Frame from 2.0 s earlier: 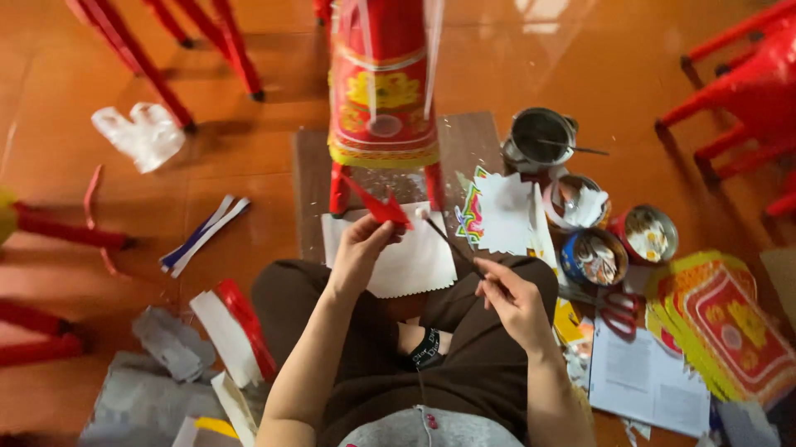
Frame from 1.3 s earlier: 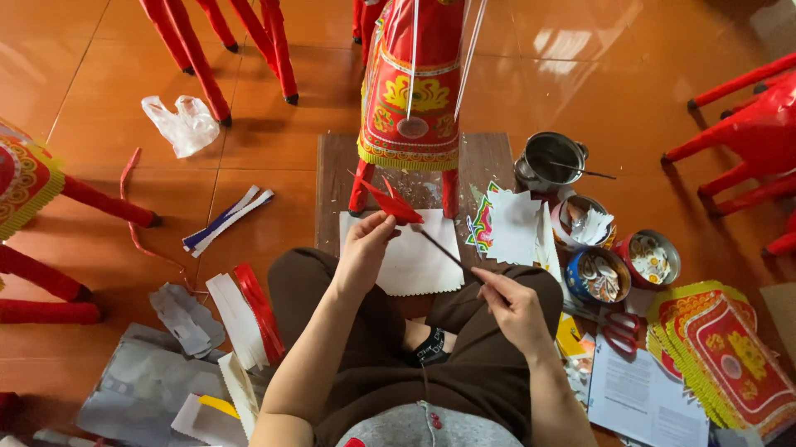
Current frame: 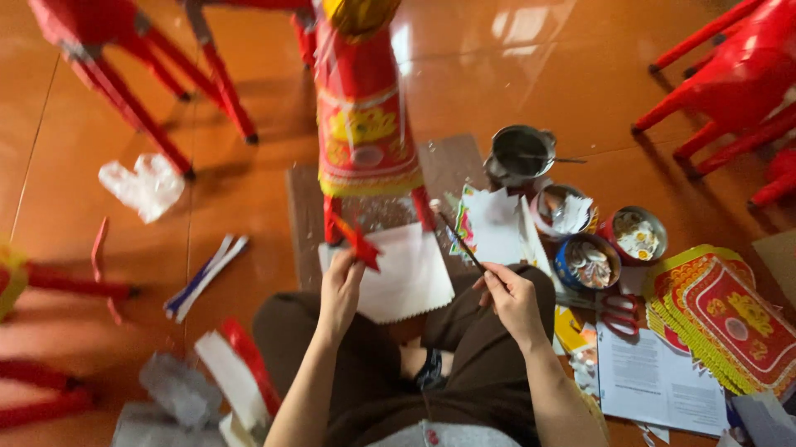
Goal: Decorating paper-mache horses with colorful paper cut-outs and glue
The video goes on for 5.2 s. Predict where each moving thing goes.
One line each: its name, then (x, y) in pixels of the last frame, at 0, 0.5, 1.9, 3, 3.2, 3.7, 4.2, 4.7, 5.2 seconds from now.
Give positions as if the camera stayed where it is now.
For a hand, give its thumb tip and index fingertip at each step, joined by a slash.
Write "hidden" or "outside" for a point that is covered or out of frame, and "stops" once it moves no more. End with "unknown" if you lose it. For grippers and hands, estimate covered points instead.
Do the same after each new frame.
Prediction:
red paper horse ear: (354, 242) (372, 250) outside outside outside outside outside outside outside
red paper horse ear: (366, 247) (364, 263) outside outside outside outside outside outside outside
dark glue applicator stick: (465, 247) (524, 176) hidden hidden hidden hidden hidden hidden hidden
left hand: (363, 262)/(371, 251) (373, 266)/(377, 272) outside outside outside outside outside outside outside
right hand: (490, 276)/(478, 266) (538, 186)/(527, 181) outside outside outside outside outside outside outside

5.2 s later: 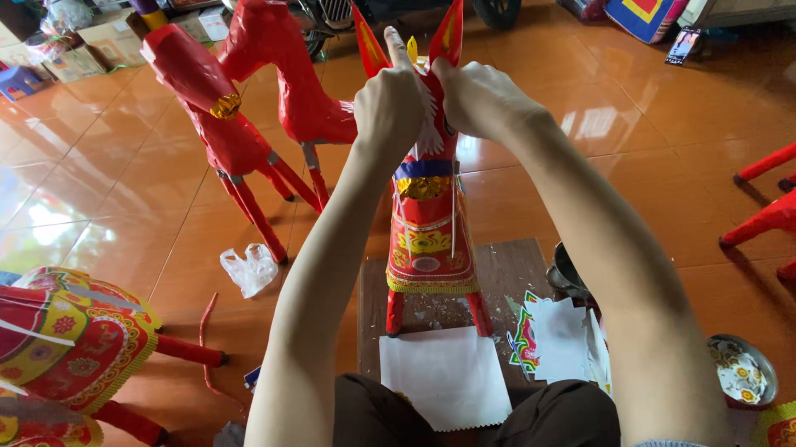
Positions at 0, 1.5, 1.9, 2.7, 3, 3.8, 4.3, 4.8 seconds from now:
red paper horse ear: (448, 37) (447, 32) (442, 60) hidden hidden hidden hidden hidden
left hand: (397, 83)/(383, 31) (425, 49)/(429, 8) (364, 271)/(369, 269) (438, 401)/(441, 396) (445, 408)/(448, 404) (449, 409)/(452, 407) (446, 410)/(448, 407) (452, 406)/(455, 403)
right hand: (452, 97)/(448, 87) (451, 82)/(441, 74) (493, 257)/(493, 254) outside outside outside outside outside

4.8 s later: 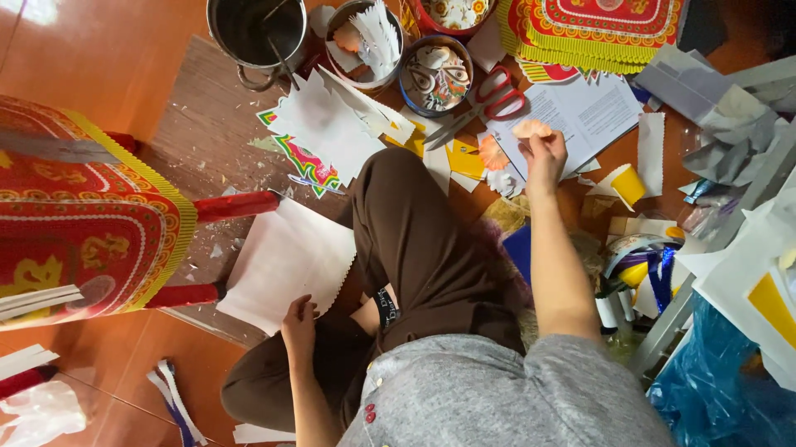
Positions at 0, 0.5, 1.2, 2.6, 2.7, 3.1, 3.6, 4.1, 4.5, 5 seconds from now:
dark glue applicator stick: (284, 65) (292, 55) (303, 41) (268, 77) (256, 78) (281, 237) (287, 276) (288, 259) (294, 258) (305, 250)
peach pleated paper flower: (531, 130) (333, 227) (289, 265) (246, 299) (242, 297) (201, 302) (236, 282) (229, 283) (239, 279) (239, 280)
left hand: (310, 305)/(310, 297) (297, 241)/(326, 219) (292, 276)/(292, 261) (247, 309)/(248, 307) (243, 308)/(241, 299) (192, 320)/(189, 308) (231, 295)/(232, 286) (226, 301)/(226, 292) (232, 296)/(239, 285) (227, 296)/(233, 282)
right hand: (532, 134)/(538, 134) (346, 235)/(345, 229) (282, 59)/(284, 55) (281, 97)/(277, 111) (270, 101)/(267, 107) (311, 264)/(292, 261) (310, 305)/(286, 307) (311, 293)/(284, 296) (316, 289)/(290, 293) (331, 274)/(304, 283)

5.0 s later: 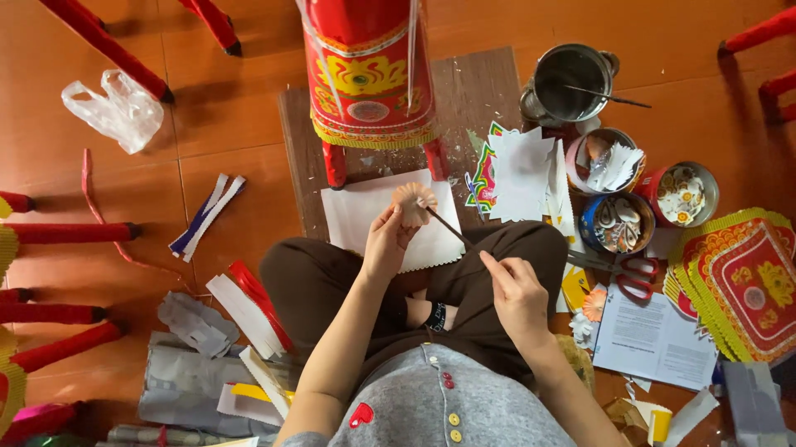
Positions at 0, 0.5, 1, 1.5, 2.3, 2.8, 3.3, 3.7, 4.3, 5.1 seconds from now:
dark glue applicator stick: (453, 231) (496, 207) (573, 131) stops
peach pleated paper flower: (414, 204) (415, 208) (394, 226) (416, 234) (437, 239) (453, 249) (453, 248) (439, 243) (436, 246) (431, 252)
small white paper flower: (582, 328) (582, 328) (582, 328) (582, 328) (585, 325) (602, 277) (506, 216) (440, 241) (438, 248) (436, 256)
left hand: (399, 204)/(409, 200) (403, 206)/(412, 204) (381, 226)/(389, 218) (403, 232)/(409, 224) (429, 234)/(435, 225) (444, 245)/(457, 239) (440, 240)/(449, 237) (428, 243)/(437, 247) (440, 245)/(437, 250) (435, 247)/(435, 245)
right hand: (498, 269)/(482, 256) (523, 231)/(514, 216) (619, 133)/(620, 115) (612, 289)/(611, 285) (576, 326)/(587, 326) (609, 290)/(615, 284) (507, 219)/(509, 219) (451, 248)/(443, 243) (451, 252)/(461, 222) (545, 194)/(543, 183)

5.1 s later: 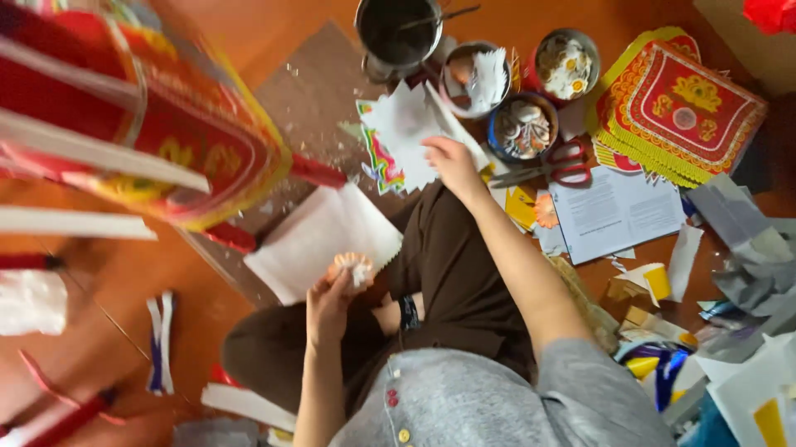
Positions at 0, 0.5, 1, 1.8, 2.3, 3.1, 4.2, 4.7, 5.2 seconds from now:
peach pleated paper flower: (352, 271) (336, 272) (336, 232) (398, 251) (391, 246) (403, 243) (397, 247) (388, 252) (378, 257)
small white paper flower: (358, 272) (336, 272) (338, 232) (406, 256) (399, 247) (412, 242) hidden (392, 267) (375, 263)
tiny round paper flower center: hidden hidden hidden hidden hidden (503, 180) hidden hidden (379, 255)
left hand: (351, 266)/(353, 262) (325, 275)/(331, 276) (330, 231)/(334, 235) (395, 248)/(400, 249) (381, 246)/(384, 248) (392, 239)/(396, 242) (390, 245)/(398, 243) (383, 247)/(386, 250) (380, 258)/(377, 259)
right hand: (431, 149)/(423, 139) (371, 64)/(363, 47) (377, 169)/(366, 174) (432, 251)/(405, 250) (533, 208)/(529, 194) (512, 197)/(508, 180) (422, 261)/(396, 253) (405, 272)/(384, 251) (392, 246)/(384, 235)

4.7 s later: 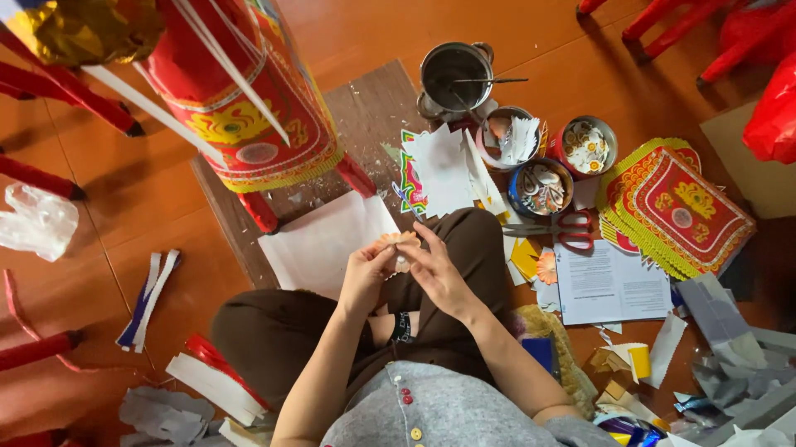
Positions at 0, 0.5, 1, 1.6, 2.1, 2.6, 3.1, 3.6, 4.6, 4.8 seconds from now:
dark glue applicator stick: (469, 110) (469, 110) (469, 110) (469, 110) (471, 108) (449, 123) (412, 127) (336, 242) (355, 216) (436, 127)
peach pleated paper flower: (399, 251) (390, 251) (380, 254) (357, 243) (336, 250) (351, 245) (311, 219) (292, 213) (298, 218) (315, 219)
small white paper flower: (402, 261) (393, 251) (381, 252) hidden hidden hidden hidden hidden hidden hidden
left hand: (394, 248)/(396, 252) (394, 250)/(390, 251) (387, 258)/(382, 253) (356, 244)/(356, 246) (334, 255)/(336, 247) (344, 253)/(350, 239) (297, 227)/(311, 212) (277, 225)/(289, 212) (284, 224)/(300, 216) (297, 225)/(312, 222)
right hand: (413, 267)/(397, 247) (404, 245)/(399, 235) (384, 253)/(386, 244) (357, 263)/(356, 254) (468, 114)/(466, 104) (445, 142)/(444, 128) (429, 146)/(419, 156) (377, 263)/(361, 254) (395, 239)/(383, 228) (453, 153)/(452, 143)

